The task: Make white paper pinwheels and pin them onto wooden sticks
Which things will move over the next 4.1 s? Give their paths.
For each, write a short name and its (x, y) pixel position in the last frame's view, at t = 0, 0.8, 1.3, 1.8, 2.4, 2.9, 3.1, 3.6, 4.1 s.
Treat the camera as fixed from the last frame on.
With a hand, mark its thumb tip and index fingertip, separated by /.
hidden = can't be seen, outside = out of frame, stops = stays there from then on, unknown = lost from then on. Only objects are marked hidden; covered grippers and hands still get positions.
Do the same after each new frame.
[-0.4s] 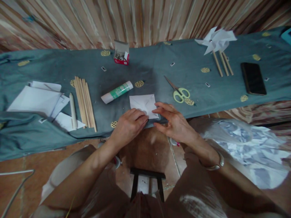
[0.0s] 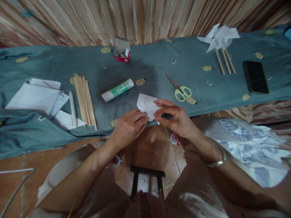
left hand: (147, 122)/(148, 122) (148, 122)/(152, 118) (148, 121)/(151, 119) (148, 121)/(151, 120) (149, 121)/(151, 120) (148, 122)/(149, 121) (147, 122)/(149, 120) (147, 120)/(149, 119) (136, 110)/(139, 110)
right hand: (156, 118)/(154, 117) (154, 114)/(152, 116) (153, 113)/(152, 114) (152, 113)/(152, 114) (152, 113)/(147, 112) (152, 118)/(143, 113) (151, 118)/(142, 113) (162, 110)/(153, 102) (162, 110)/(154, 104)

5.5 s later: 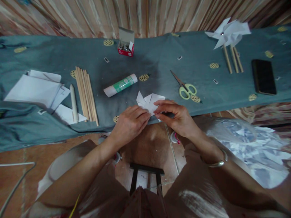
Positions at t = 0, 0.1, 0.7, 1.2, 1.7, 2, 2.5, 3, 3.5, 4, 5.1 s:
left hand: (149, 118)/(149, 117) (149, 119)/(150, 118) (149, 119)/(150, 117) (149, 118)/(149, 118) (149, 118)/(149, 118) (149, 118)/(149, 118) (148, 118)/(150, 118) (149, 119)/(149, 117) (143, 114)/(145, 112) (152, 122)/(150, 116) (146, 120)/(148, 119)
right hand: (157, 115)/(154, 114) (156, 114)/(154, 114) (153, 110)/(152, 111) (152, 110)/(152, 111) (152, 110)/(151, 110) (152, 110)/(150, 109) (153, 112)/(145, 111) (149, 113)/(142, 112) (162, 104)/(156, 97) (163, 106)/(156, 102) (160, 116)/(156, 116)

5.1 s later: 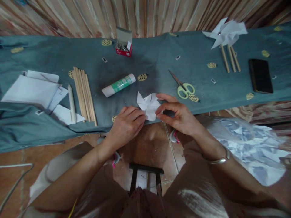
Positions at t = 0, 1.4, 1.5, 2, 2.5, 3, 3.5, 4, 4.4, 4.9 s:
left hand: (144, 120)/(147, 119) (146, 122)/(154, 116) (147, 122)/(154, 116) (147, 121)/(153, 117) (147, 121)/(153, 118) (147, 121)/(152, 118) (147, 121)/(151, 118) (148, 120)/(151, 116) stops
right hand: (158, 116)/(155, 115) (154, 110)/(153, 112) (154, 110)/(153, 112) (154, 110)/(152, 111) (153, 110)/(152, 112) (151, 112)/(147, 107) (152, 115)/(142, 110) (154, 114)/(145, 108) (157, 113)/(148, 108) (157, 114)/(149, 109)

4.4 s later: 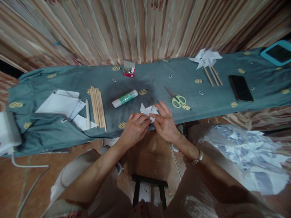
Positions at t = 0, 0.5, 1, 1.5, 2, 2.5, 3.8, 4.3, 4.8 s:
left hand: (149, 125)/(151, 122) (150, 125)/(152, 122) (149, 125)/(151, 121) (144, 126)/(146, 121) (146, 127)/(149, 121) (148, 126)/(152, 123) (148, 125)/(153, 123) (146, 123)/(151, 121) (140, 112)/(141, 108)
right hand: (156, 120)/(148, 116) (156, 120)/(150, 117) (157, 119)/(151, 113) (159, 120)/(155, 115) (153, 118)/(153, 120) (153, 118)/(153, 119) (152, 118)/(151, 117) (152, 124)/(149, 118) (155, 116)/(150, 115)

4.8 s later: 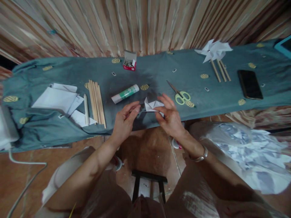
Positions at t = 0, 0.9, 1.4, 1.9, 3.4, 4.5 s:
white paper pinwheel: (152, 107) (140, 109) (143, 111) (144, 109) (143, 110) (142, 114)
left hand: (141, 109)/(141, 105) (144, 112)/(142, 105) (144, 112)/(142, 106) (146, 112)/(143, 105) (145, 112)/(142, 105) (144, 116)/(143, 114)
right hand: (157, 113)/(151, 112) (149, 122)/(141, 114) (150, 115)/(147, 112) (150, 111)/(158, 90) (143, 112)/(148, 100) (142, 116)/(146, 104)

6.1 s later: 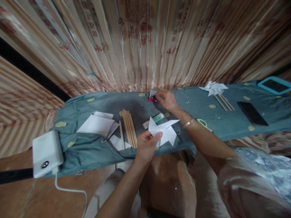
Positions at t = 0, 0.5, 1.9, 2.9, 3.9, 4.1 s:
white paper pinwheel: (162, 130) (163, 127) (166, 124) (183, 129) (187, 128) (187, 128)
metal thumbtack: hidden hidden hidden (186, 131) (192, 130) (192, 130)
left hand: (166, 132)/(163, 132) (165, 129)/(164, 130) (169, 126)/(165, 124) (187, 130)/(183, 129) (193, 131)/(187, 131) (192, 132)/(187, 132)
right hand: (158, 97)/(155, 98) (154, 97)/(154, 97) (177, 127)/(173, 128) (188, 133)/(188, 134) (195, 132)/(194, 132) (195, 132)/(194, 133)

